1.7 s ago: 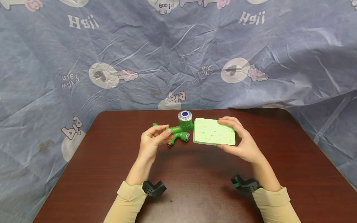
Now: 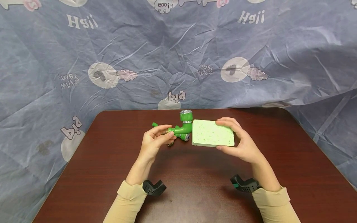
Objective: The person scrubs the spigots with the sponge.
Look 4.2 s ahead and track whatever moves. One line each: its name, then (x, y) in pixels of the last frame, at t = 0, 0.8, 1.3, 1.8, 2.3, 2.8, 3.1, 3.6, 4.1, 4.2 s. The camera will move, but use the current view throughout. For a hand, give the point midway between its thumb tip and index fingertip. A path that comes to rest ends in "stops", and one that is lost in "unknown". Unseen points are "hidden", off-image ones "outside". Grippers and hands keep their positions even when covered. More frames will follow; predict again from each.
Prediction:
light green sponge: (213, 133) (198, 141) (206, 134) (201, 140) (210, 133) (205, 138) (204, 139) (206, 137) (207, 134) (208, 134)
green plastic spigot: (186, 129) (190, 125) (183, 130) (192, 125) (184, 127) (190, 124) (192, 124) (193, 123) (185, 129) (185, 128)
left hand: (176, 130) (179, 131) (180, 132) (181, 133) (175, 129) (180, 131) (181, 132) (183, 135) (182, 133) (180, 132)
right hand: (222, 136) (208, 144) (216, 137) (210, 142) (220, 136) (214, 141) (213, 141) (214, 140) (216, 138) (216, 137)

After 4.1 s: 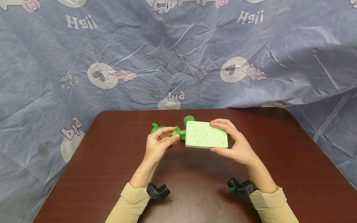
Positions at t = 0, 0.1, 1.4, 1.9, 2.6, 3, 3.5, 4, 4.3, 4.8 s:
light green sponge: (206, 134) (207, 134) (194, 141) (205, 134) (205, 138) (211, 135) (203, 138) (198, 144) (207, 137) (217, 134)
green plastic spigot: (184, 129) (185, 128) (186, 125) (182, 125) (182, 125) (181, 126) (182, 127) (186, 128) (183, 125) (179, 122)
left hand: (181, 133) (179, 132) (176, 130) (174, 129) (173, 128) (170, 127) (174, 128) (175, 129) (173, 128) (170, 128)
right hand: (215, 138) (216, 137) (204, 145) (213, 138) (213, 140) (220, 137) (211, 141) (208, 145) (215, 140) (226, 136)

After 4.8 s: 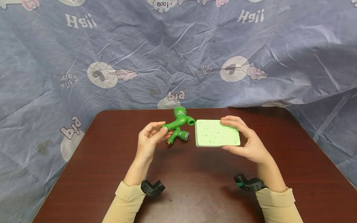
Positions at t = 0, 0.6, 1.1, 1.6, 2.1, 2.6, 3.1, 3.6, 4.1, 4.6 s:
light green sponge: (217, 133) (218, 130) (216, 130) (216, 130) (210, 135) (220, 122) (225, 118) (225, 119) (223, 126) (221, 131)
green plastic spigot: (180, 121) (181, 124) (184, 127) (183, 126) (182, 127) (168, 117) (148, 113) (138, 118) (137, 126) (137, 128)
left hand: (170, 127) (171, 130) (174, 131) (173, 130) (171, 129) (159, 124) (143, 120) (138, 125) (137, 133) (138, 134)
right hand: (227, 136) (228, 131) (225, 130) (225, 132) (220, 137) (230, 126) (234, 120) (233, 120) (230, 127) (228, 132)

